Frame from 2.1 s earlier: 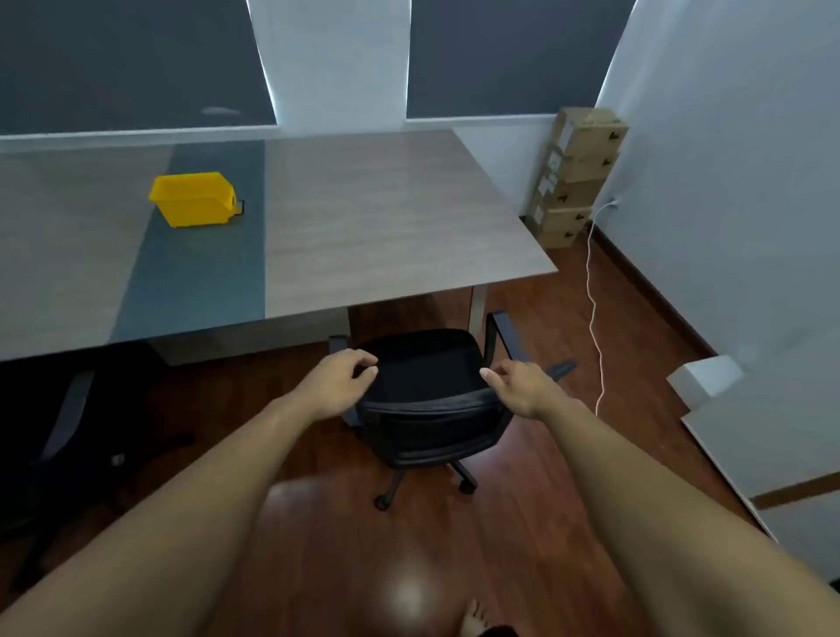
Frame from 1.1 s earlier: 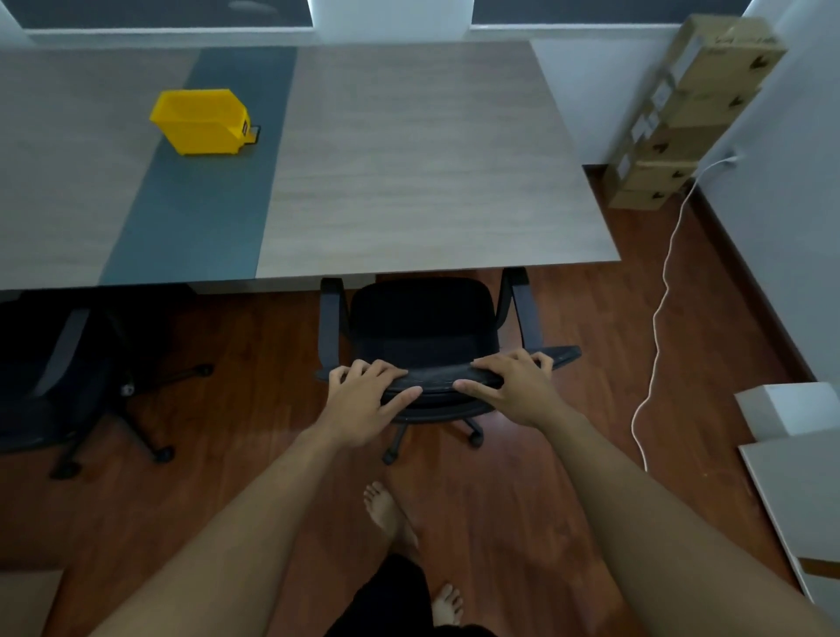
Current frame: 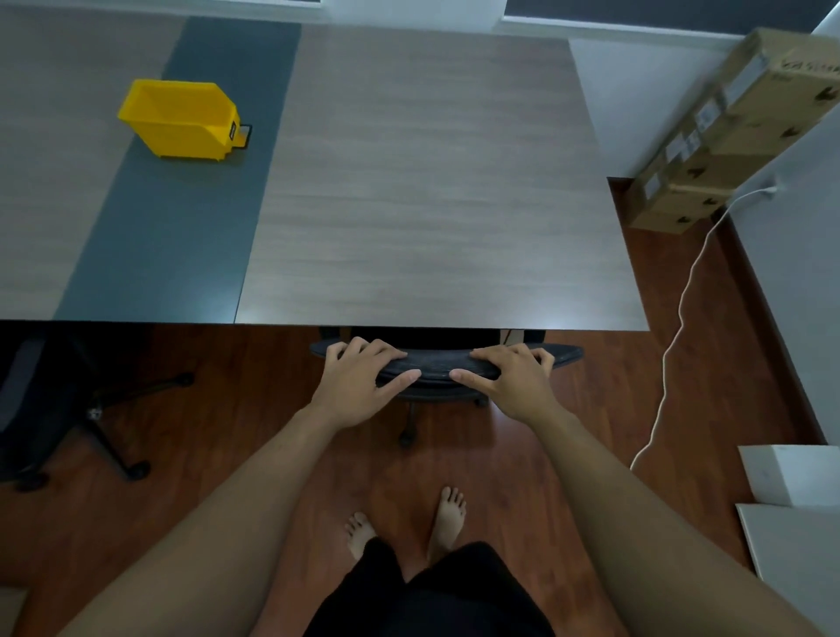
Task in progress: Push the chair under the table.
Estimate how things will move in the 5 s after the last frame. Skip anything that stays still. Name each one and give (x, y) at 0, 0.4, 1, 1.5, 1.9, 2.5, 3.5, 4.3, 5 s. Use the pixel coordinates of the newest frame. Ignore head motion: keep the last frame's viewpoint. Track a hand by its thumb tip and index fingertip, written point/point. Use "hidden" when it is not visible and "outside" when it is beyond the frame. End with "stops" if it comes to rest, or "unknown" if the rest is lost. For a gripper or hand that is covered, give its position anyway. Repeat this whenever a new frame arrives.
black mesh office chair: (440, 368) (437, 376) (409, 360) stops
black mesh office chair: (39, 401) (39, 401) (39, 401) (39, 401) (39, 401) outside outside outside outside
left hand: (414, 368)/(404, 356) (408, 367)/(400, 348) (199, 422)/(193, 393) outside outside outside outside outside outside
right hand: (456, 371)/(471, 359) (443, 366)/(457, 358) (247, 376)/(260, 338) outside outside outside outside outside outside

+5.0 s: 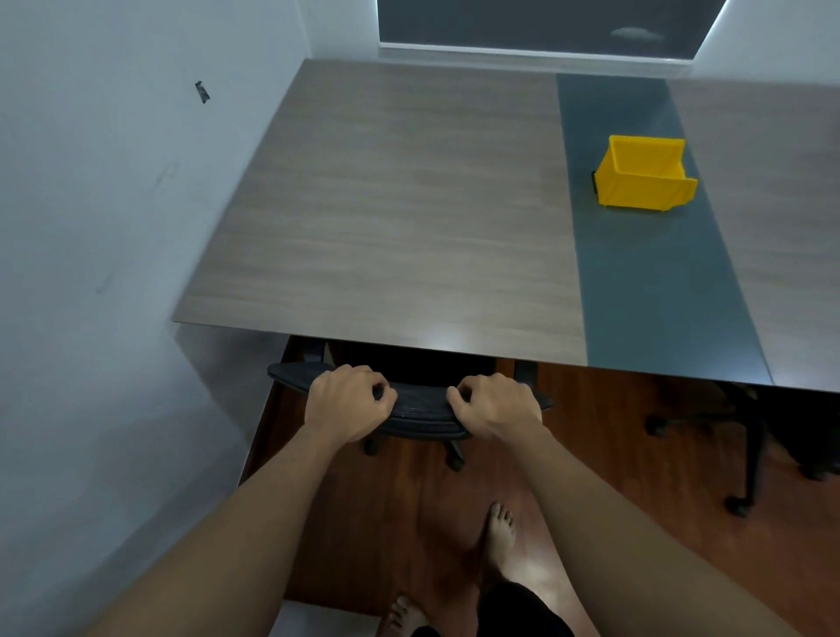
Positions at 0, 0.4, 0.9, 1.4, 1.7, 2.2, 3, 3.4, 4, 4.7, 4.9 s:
black mesh office chair: (420, 401) (419, 388) (412, 383) stops
left hand: (390, 384)/(383, 387) (392, 356)/(387, 363) (381, 348)/(382, 358) (524, 340)/(515, 318) (615, 326)/(598, 303) (639, 332)/(616, 306) (630, 340)/(623, 307) (629, 335)/(622, 303) (625, 326)/(618, 294) stops
right hand: (450, 385)/(462, 394) (452, 357)/(465, 371) (444, 351)/(460, 369) (618, 356)/(629, 330) (701, 338)/(707, 315) (699, 328)/(712, 307) (700, 346)/(717, 317) (698, 342)/(717, 313) (694, 333)/(712, 305) stops

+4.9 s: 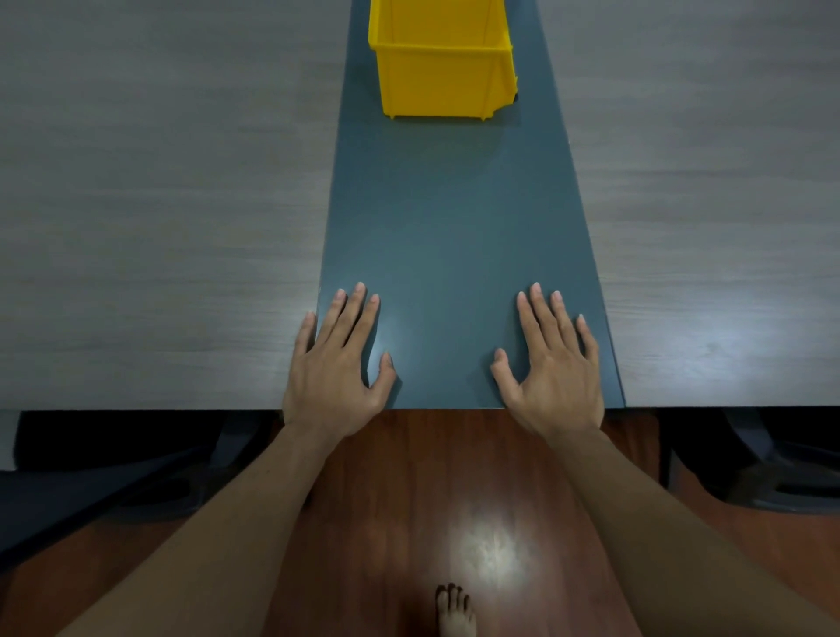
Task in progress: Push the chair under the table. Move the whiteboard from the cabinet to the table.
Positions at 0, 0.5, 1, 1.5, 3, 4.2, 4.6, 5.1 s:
left hand: (382, 353)/(367, 293) (388, 354)/(369, 296) (191, 543)/(144, 401) unknown
right hand: (505, 349)/(534, 294) (492, 349)/(530, 294) (418, 450)/(466, 340) unknown

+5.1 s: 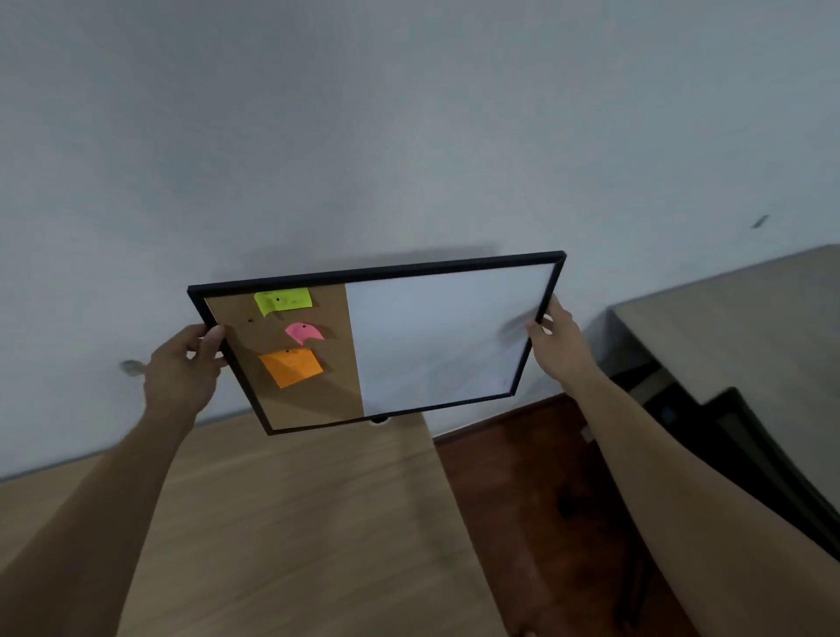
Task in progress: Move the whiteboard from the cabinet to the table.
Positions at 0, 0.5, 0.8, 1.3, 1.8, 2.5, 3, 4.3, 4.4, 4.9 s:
black-framed whiteboard with cork panel: (387, 344) (587, 329) (664, 305) (679, 262) (720, 254) (744, 251) (727, 252) (721, 243) stops
left hand: (218, 325)/(222, 333) (446, 301)/(437, 306) (544, 254)/(521, 263) (582, 208)/(569, 216) (627, 209)/(618, 217) (667, 235)/(660, 240) (667, 242)/(645, 249) (673, 236)/(658, 248) (674, 237)/(659, 247) (681, 241)/(656, 244)
right hand: (532, 317)/(533, 288) (753, 320)/(761, 290) outside outside outside (828, 245)/(836, 225) (802, 240)/(809, 223) (778, 230)/(787, 210) (778, 231)/(788, 212) (773, 233)/(790, 223)

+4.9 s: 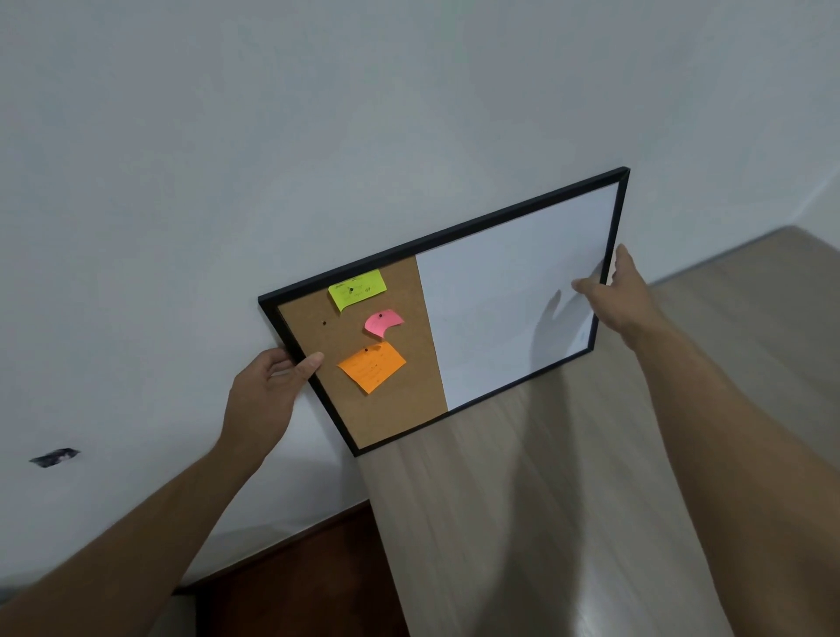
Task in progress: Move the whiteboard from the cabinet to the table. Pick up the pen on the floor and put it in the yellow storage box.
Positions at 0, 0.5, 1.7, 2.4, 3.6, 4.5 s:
left hand: (316, 352)/(302, 348) (339, 403)/(337, 390) (319, 439)/(306, 425) outside unknown
right hand: (576, 277)/(618, 246) (548, 356)/(568, 340) (545, 410)/(590, 386) outside unknown

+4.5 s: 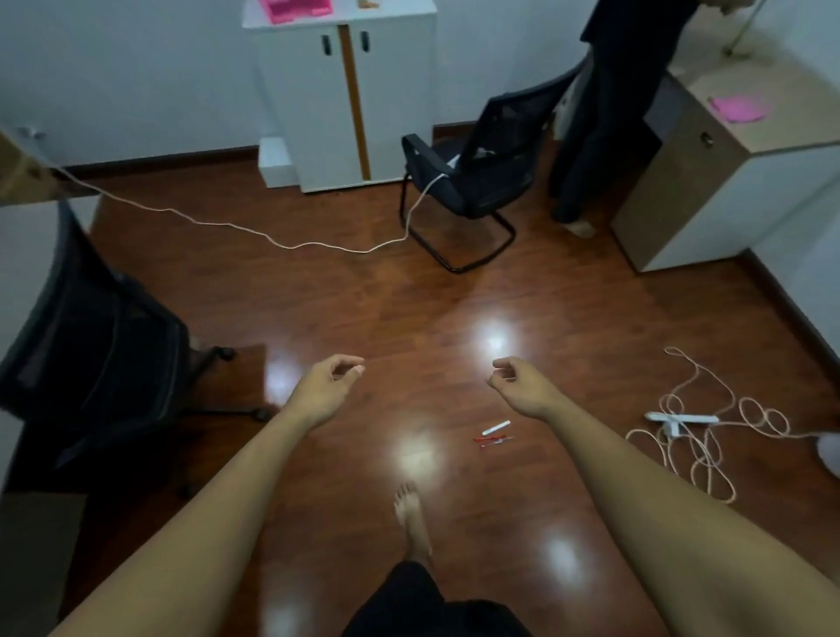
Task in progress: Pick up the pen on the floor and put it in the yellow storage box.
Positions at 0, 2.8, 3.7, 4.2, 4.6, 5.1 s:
white pen with green tip: (496, 428) (505, 339) (214, 370) outside outside outside
clear and red pen: (495, 443) (532, 368) (272, 341) outside outside outside
left hand: (364, 368)/(366, 364) (506, 350)/(504, 351) (227, 374)/(228, 377) outside outside outside
right hand: (486, 379)/(494, 369) (538, 339)/(538, 346) (284, 349)/(269, 345) outside/(15, 453) outside outside

